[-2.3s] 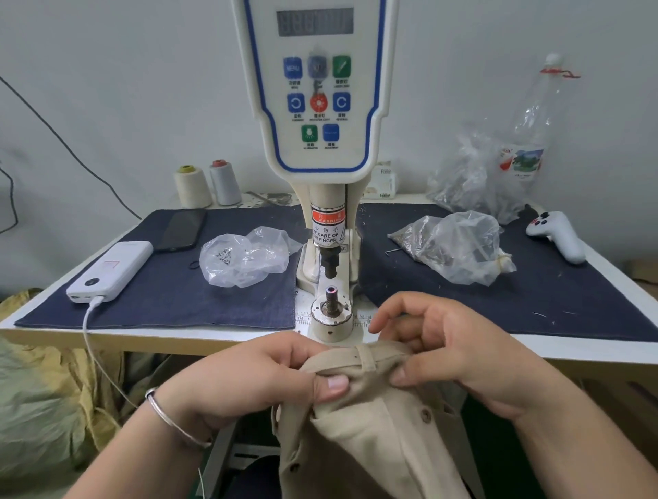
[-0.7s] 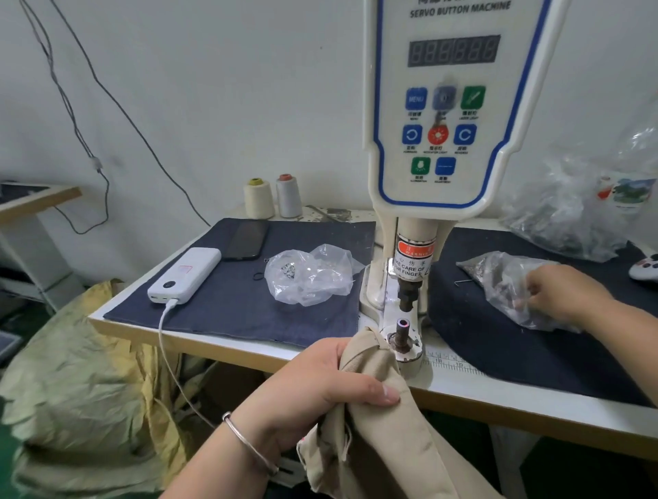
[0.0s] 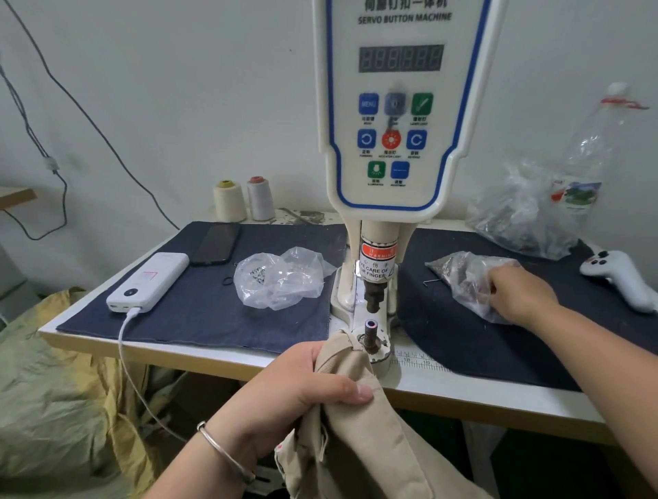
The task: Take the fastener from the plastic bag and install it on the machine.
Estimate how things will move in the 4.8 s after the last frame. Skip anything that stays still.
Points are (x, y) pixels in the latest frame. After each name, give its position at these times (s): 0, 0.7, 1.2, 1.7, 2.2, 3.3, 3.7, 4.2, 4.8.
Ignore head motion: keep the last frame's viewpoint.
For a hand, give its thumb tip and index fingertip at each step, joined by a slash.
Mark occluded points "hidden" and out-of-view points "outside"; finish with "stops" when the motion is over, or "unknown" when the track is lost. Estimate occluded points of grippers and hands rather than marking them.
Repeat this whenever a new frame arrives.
khaki pants: (365, 437) (371, 453) (370, 456) (374, 454) (380, 446) (371, 433) (378, 449) (369, 447) (366, 444)
left hand: (370, 401)/(364, 390) (381, 414)/(370, 399) (380, 424)/(373, 404) (386, 428)/(378, 404) (385, 420)/(379, 403) (381, 408)/(374, 394) (380, 404)/(380, 390) (370, 401)/(367, 387) (371, 400)/(374, 388)
right hand: (488, 297)/(493, 297) (512, 289)/(506, 289) (506, 286)/(507, 290) (505, 270)/(510, 271) (428, 324)/(419, 319) (427, 324)/(421, 322) (420, 328)/(414, 319) (398, 330)/(394, 321) (382, 323)/(379, 315)

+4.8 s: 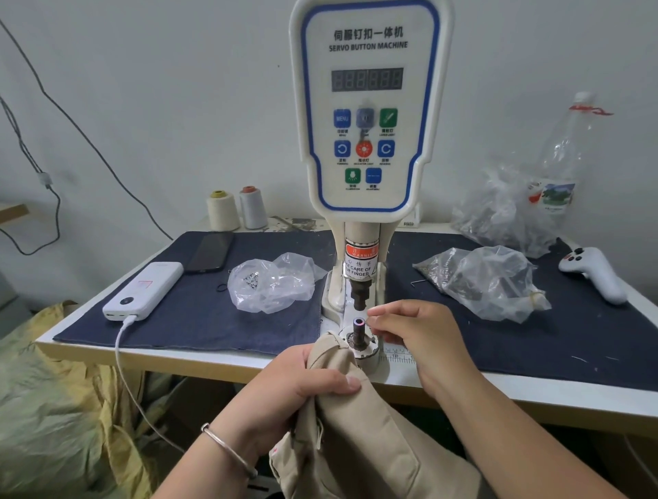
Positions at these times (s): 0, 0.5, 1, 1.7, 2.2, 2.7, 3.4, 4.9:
khaki pants: (355, 432) (353, 431) (348, 432) (348, 425) (353, 405) (349, 411) (353, 422) (354, 438)
left hand: (358, 391)/(362, 381) (355, 389)/(355, 381) (345, 390)/(345, 382) (346, 398)/(343, 387) (358, 394)/(357, 383) (360, 391)/(358, 382) (363, 387)/(362, 375) (351, 393)/(351, 384)
right hand: (368, 320)/(365, 312) (359, 317)/(363, 305) (392, 307)/(398, 297) (481, 296)/(468, 294) (471, 286)/(471, 285) (459, 286)/(490, 278) (495, 277)/(488, 286) (360, 316)/(360, 320)

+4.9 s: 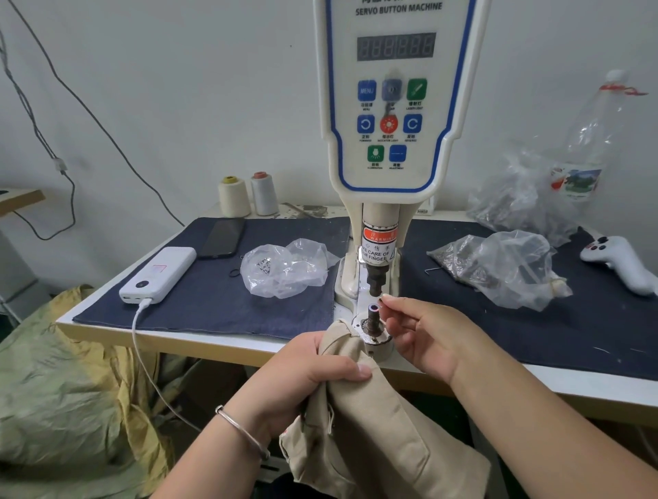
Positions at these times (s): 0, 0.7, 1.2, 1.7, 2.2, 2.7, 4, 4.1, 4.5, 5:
khaki pants: (370, 422) (372, 424) (372, 424) (373, 423) (368, 423) (328, 418) (257, 368) stops
left hand: (368, 378)/(366, 369) (371, 375)/(373, 361) (372, 376)/(372, 362) (369, 375)/(371, 362) (362, 376)/(359, 370) (319, 364)/(320, 356) (259, 338)/(261, 331) stops
right hand: (375, 302)/(375, 306) (375, 299)/(378, 302) (376, 298)/(374, 299) (381, 299)/(378, 299) (389, 299)/(374, 301) (352, 352)/(360, 358) (278, 267)/(281, 256) (279, 269)/(282, 257) (275, 270)/(274, 261) (272, 271)/(273, 264)

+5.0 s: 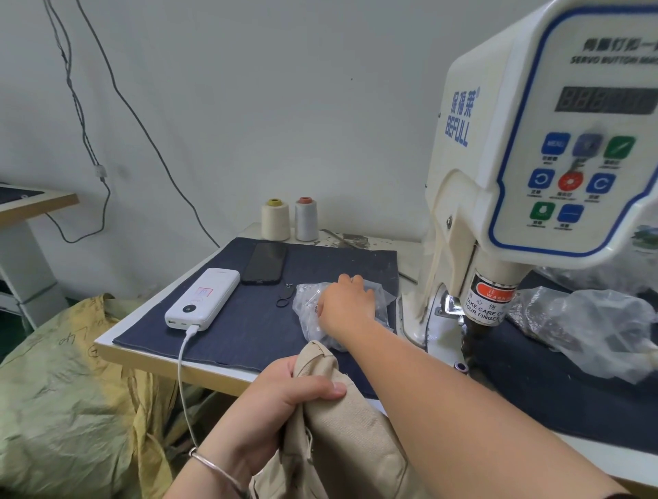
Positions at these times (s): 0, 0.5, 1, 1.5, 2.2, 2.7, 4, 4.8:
khaki pants: (339, 434) (339, 435) (350, 448) outside (425, 476) (416, 477) outside outside
small silver fastener backing: hidden hidden hidden hidden (546, 401) (480, 366) (482, 377) (482, 377)
left hand: (346, 398)/(341, 388) (346, 396)/(344, 387) (348, 405)/(342, 392) (397, 454)/(400, 435) (413, 394)/(402, 386) (404, 399)/(390, 387) (412, 459)/(400, 445) outside
right hand: (325, 305)/(324, 297) (326, 304)/(322, 298) (341, 280)/(332, 284) (406, 414)/(410, 417) (525, 394)/(529, 394) (468, 360)/(467, 363) (550, 408)/(553, 417) outside

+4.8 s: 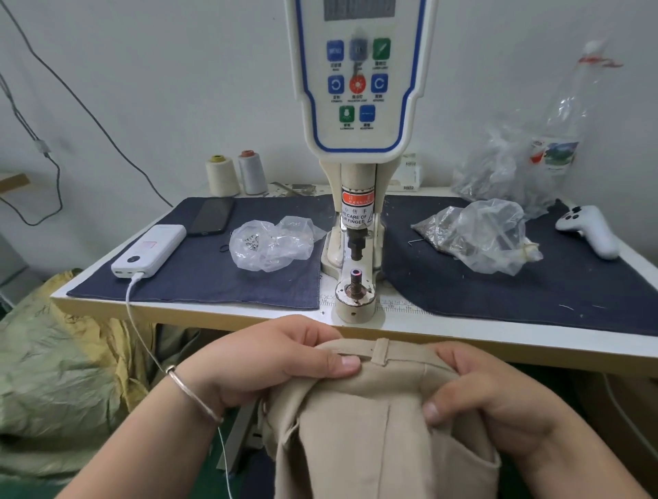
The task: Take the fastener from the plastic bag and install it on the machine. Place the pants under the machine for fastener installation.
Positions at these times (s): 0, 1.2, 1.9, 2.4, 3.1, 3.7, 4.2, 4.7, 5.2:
khaki pants: (375, 427) (404, 385) (407, 369) (393, 362) (375, 349) (368, 351) (368, 351) (373, 349) (371, 346)
left hand: (356, 366)/(367, 374) (330, 328)/(361, 309) (358, 301)/(372, 287) (355, 309)/(351, 305) (335, 257)/(319, 279) (333, 257)/(316, 280) (331, 262)/(318, 285) (327, 263)/(330, 279) (337, 264)/(330, 282)
right hand: (430, 428)/(377, 390) (415, 332)/(381, 324) (398, 304)/(371, 297) (384, 279)/(361, 290) (381, 257)/(370, 270) (376, 258)/(364, 269) (374, 264)/(367, 274) (381, 254)/(395, 275) (378, 253)/(395, 275)

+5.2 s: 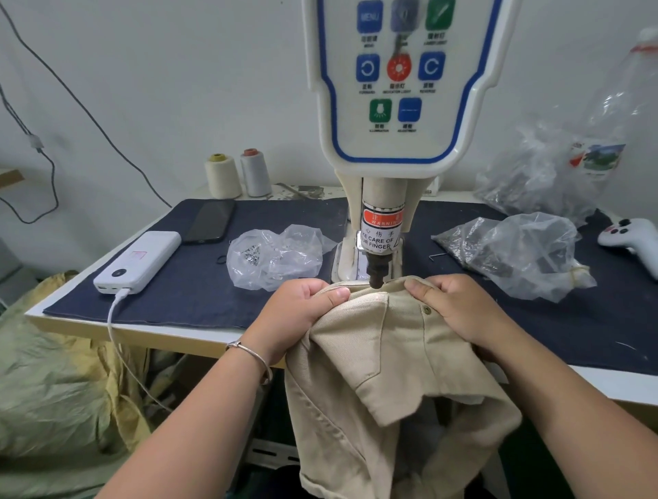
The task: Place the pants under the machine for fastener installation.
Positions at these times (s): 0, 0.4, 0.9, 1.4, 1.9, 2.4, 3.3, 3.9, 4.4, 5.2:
khaki pants: (391, 389) (387, 389) (393, 379) (388, 363) (385, 352) (386, 342) (386, 357) (383, 355) (385, 357) (386, 366)
left hand: (352, 289)/(342, 309) (346, 278)/(333, 306) (347, 278)/(333, 308) (348, 276)/(328, 309) (344, 273)/(332, 305) (343, 272)/(333, 303) (349, 287)/(333, 309) (338, 272)/(351, 293) (344, 272)/(331, 307) (338, 295)/(311, 306)
right hand: (400, 277)/(417, 299) (404, 276)/(407, 303) (401, 291)/(419, 313) (397, 288)/(420, 313) (400, 280)/(414, 310) (394, 294)/(407, 307) (398, 289)/(402, 304) (394, 278)/(413, 310) (396, 283)/(405, 297) (390, 295)/(422, 309)

